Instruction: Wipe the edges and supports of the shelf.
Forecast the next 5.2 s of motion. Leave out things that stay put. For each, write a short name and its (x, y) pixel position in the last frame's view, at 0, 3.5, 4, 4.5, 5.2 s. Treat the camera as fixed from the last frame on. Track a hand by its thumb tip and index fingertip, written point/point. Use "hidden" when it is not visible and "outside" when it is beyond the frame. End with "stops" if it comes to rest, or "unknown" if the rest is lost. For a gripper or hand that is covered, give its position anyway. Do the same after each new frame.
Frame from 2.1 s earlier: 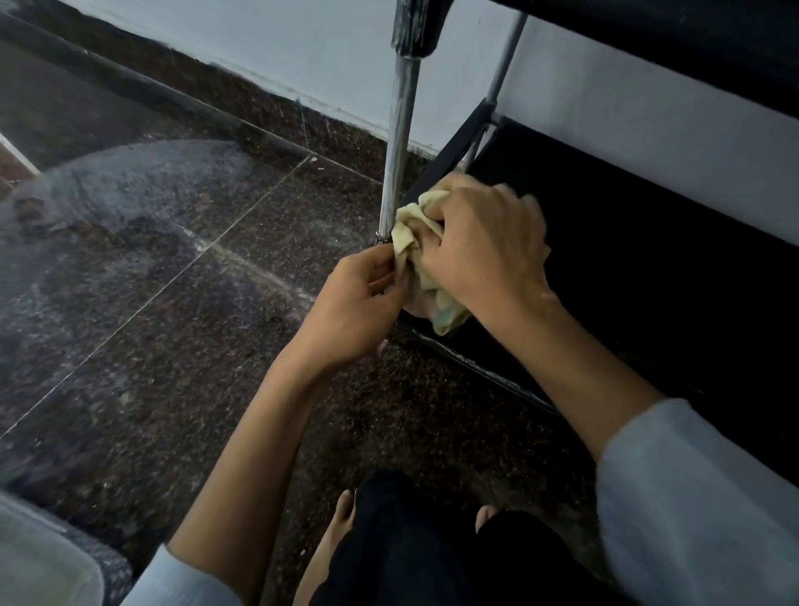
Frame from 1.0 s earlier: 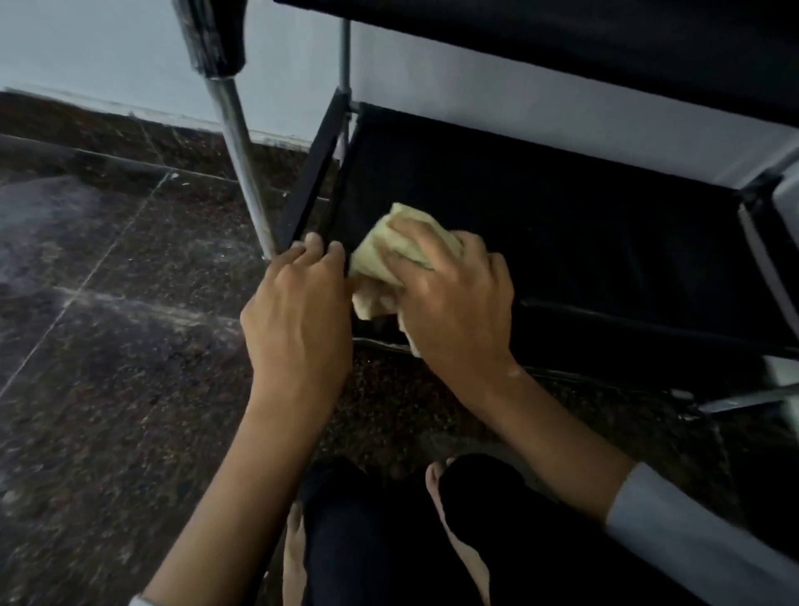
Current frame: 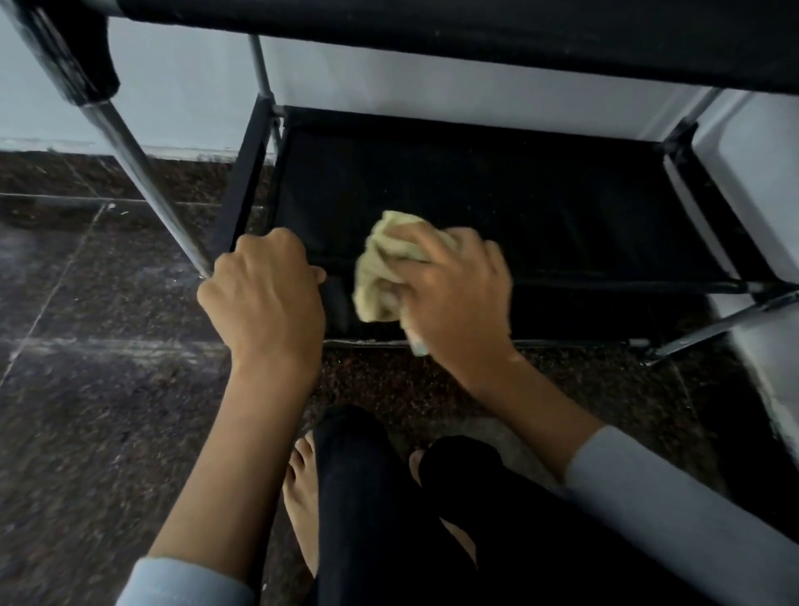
pale yellow cleaning cloth: (390, 269) hidden hidden (657, 333) (722, 309)
left hand: (308, 266)/(275, 268) (553, 274)/(582, 262) (535, 278)/(568, 264) (524, 281)/(564, 268) (502, 282)/(554, 266)

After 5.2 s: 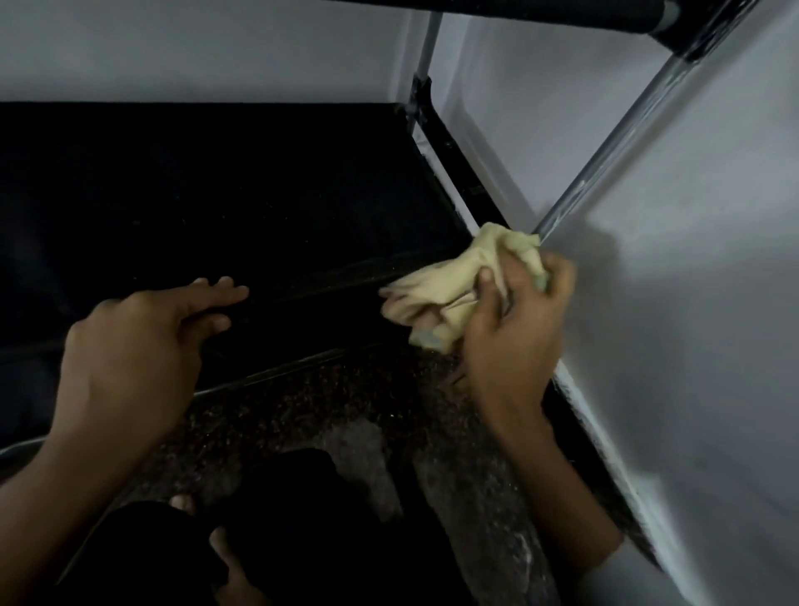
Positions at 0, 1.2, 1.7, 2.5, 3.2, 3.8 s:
pale yellow cleaning cloth: (459, 285) (159, 423) outside (6, 426) (13, 433) (66, 386)
left hand: (209, 313)/(254, 282) outside outside outside outside outside
right hand: (483, 271)/(491, 244) (178, 415)/(147, 378) (28, 477)/(6, 442) outside/(20, 434) outside/(32, 431) (34, 347)/(75, 342)

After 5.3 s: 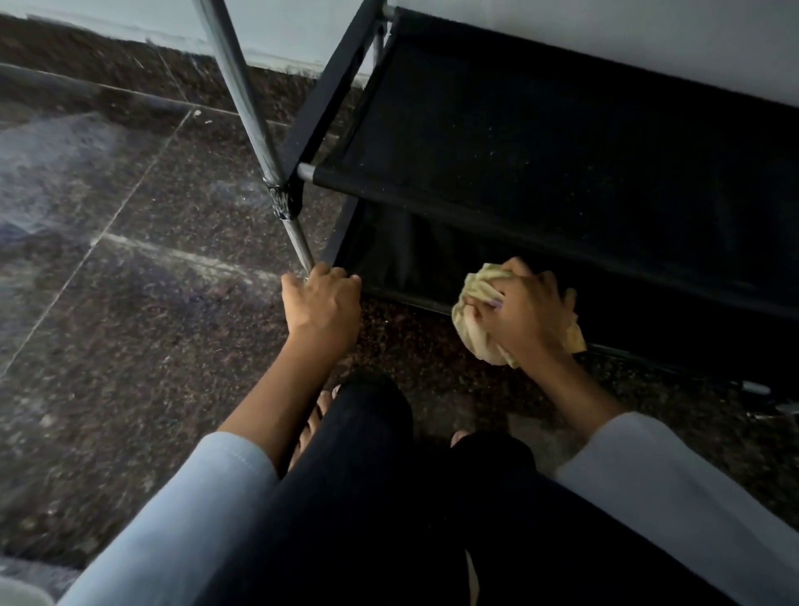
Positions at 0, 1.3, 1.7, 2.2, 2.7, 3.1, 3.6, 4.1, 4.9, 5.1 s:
pale yellow cleaning cloth: (484, 312) (480, 305) (389, 277) (585, 337) (512, 325) (577, 338) (643, 354) (568, 335) (596, 342) (727, 379)
left hand: (348, 288)/(357, 272) (339, 300)/(357, 270) (341, 317)/(351, 267) (324, 345)/(348, 265) (438, 350)/(450, 289) (438, 350)/(455, 292) (440, 351)/(457, 296) (429, 355)/(456, 293) (530, 372)/(536, 310) (531, 382)/(537, 312)
right hand: (471, 295)/(488, 280) (468, 314)/(464, 307) (383, 295)/(381, 293) (591, 359)/(577, 347) (507, 352)/(500, 331) (575, 370)/(572, 357) (632, 373)/(651, 353) (546, 349)/(555, 339) (580, 375)/(580, 354) (691, 409)/(716, 387)

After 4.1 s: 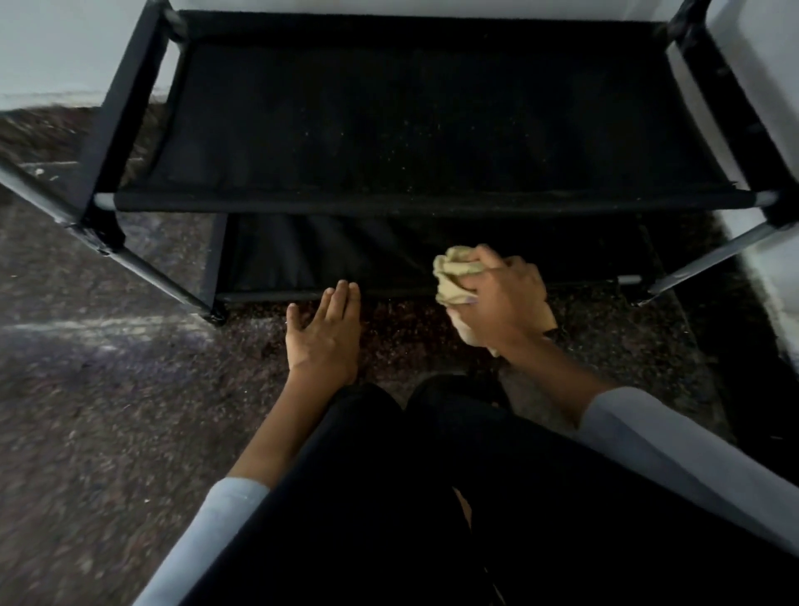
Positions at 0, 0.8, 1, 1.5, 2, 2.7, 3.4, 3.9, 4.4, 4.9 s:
pale yellow cleaning cloth: (462, 282) (489, 281) (605, 277) (524, 323) (532, 335) (605, 304) (594, 314) (493, 304) (497, 322) (520, 302)
left hand: (340, 343)/(348, 276) (438, 327)/(427, 268) (441, 335)/(428, 270) (449, 343)/(429, 271) (444, 341)/(430, 271) (444, 338)/(433, 270) (446, 338)/(434, 270) (448, 328)/(435, 269) (456, 310)/(436, 270) (321, 330)/(301, 273)
right hand: (446, 301)/(453, 290) (484, 315)/(479, 296) (584, 314)/(599, 287) (525, 318)/(535, 318) (536, 311)/(538, 312) (614, 290)/(629, 294) (601, 311)/(617, 310) (485, 314)/(485, 285) (491, 334)/(490, 302) (518, 326)/(489, 265)

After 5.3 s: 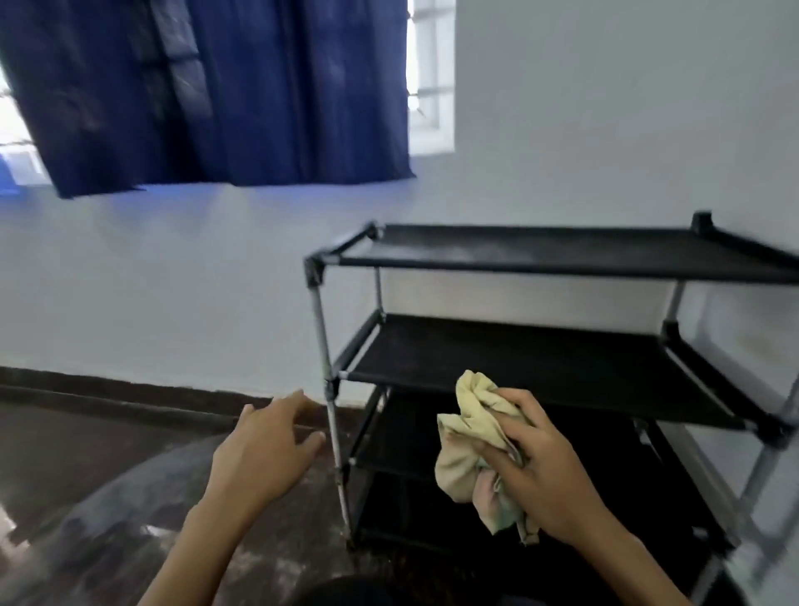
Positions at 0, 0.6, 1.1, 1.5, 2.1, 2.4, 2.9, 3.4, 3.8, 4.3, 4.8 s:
pale yellow cleaning cloth: (477, 447) (317, 293) (330, 298) (310, 271) (299, 282) (309, 329) (339, 333) (323, 361) (375, 352) (326, 320) (359, 439)
left hand: (325, 428)/(320, 398) (247, 273)/(290, 241) (273, 260)/(317, 254) (286, 249)/(311, 259) (285, 249)/(319, 257) (285, 252)/(319, 255) (293, 249)/(321, 254) (282, 264)/(320, 253) (311, 264)/(322, 276) (309, 280)/(325, 295) (314, 282)/(328, 295)
right hand: (472, 439)/(460, 414) (309, 267)/(321, 258) (321, 329)/(325, 303) (298, 296)/(305, 268) (294, 291)/(295, 276) (316, 302)/(307, 307) (351, 308)/(338, 310) (314, 359)/(313, 352) (402, 313)/(386, 325) (308, 313)/(326, 294) (344, 431)/(346, 423)

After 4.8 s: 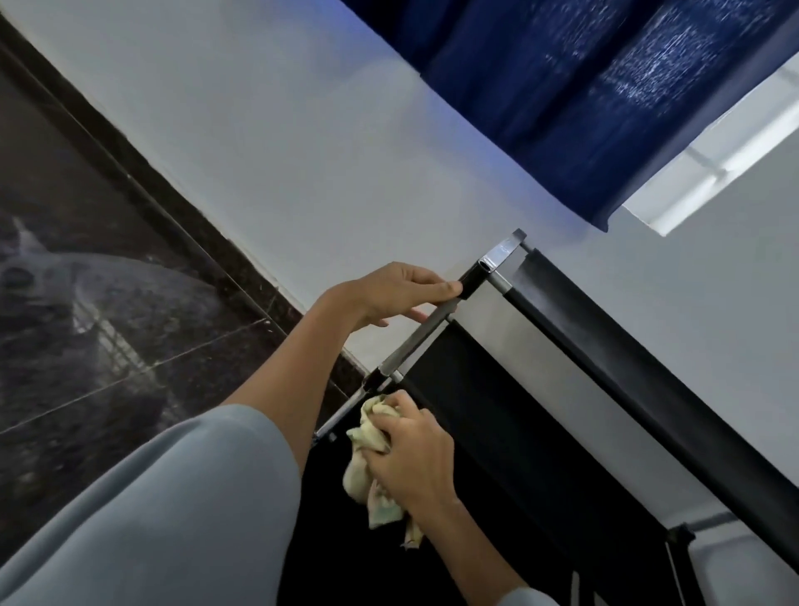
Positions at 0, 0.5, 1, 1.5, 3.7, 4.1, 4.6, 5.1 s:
pale yellow cleaning cloth: (372, 456) (349, 462) (350, 402) (323, 467) (331, 446) (363, 388) (302, 504) (286, 494)
left hand: (461, 288)/(459, 307) (392, 308)/(406, 346) (377, 302)/(394, 349) (380, 310)/(394, 355) (337, 316)/(374, 384) (339, 319)/(377, 385) (344, 327)/(371, 378) (316, 365)/(342, 401)
right hand: (364, 438)/(368, 427) (345, 447)/(351, 433) (347, 394)/(367, 366) (316, 443)/(320, 420) (317, 452)/(311, 430) (360, 394)/(365, 370) (290, 518)/(285, 489) (295, 500)/(291, 458)

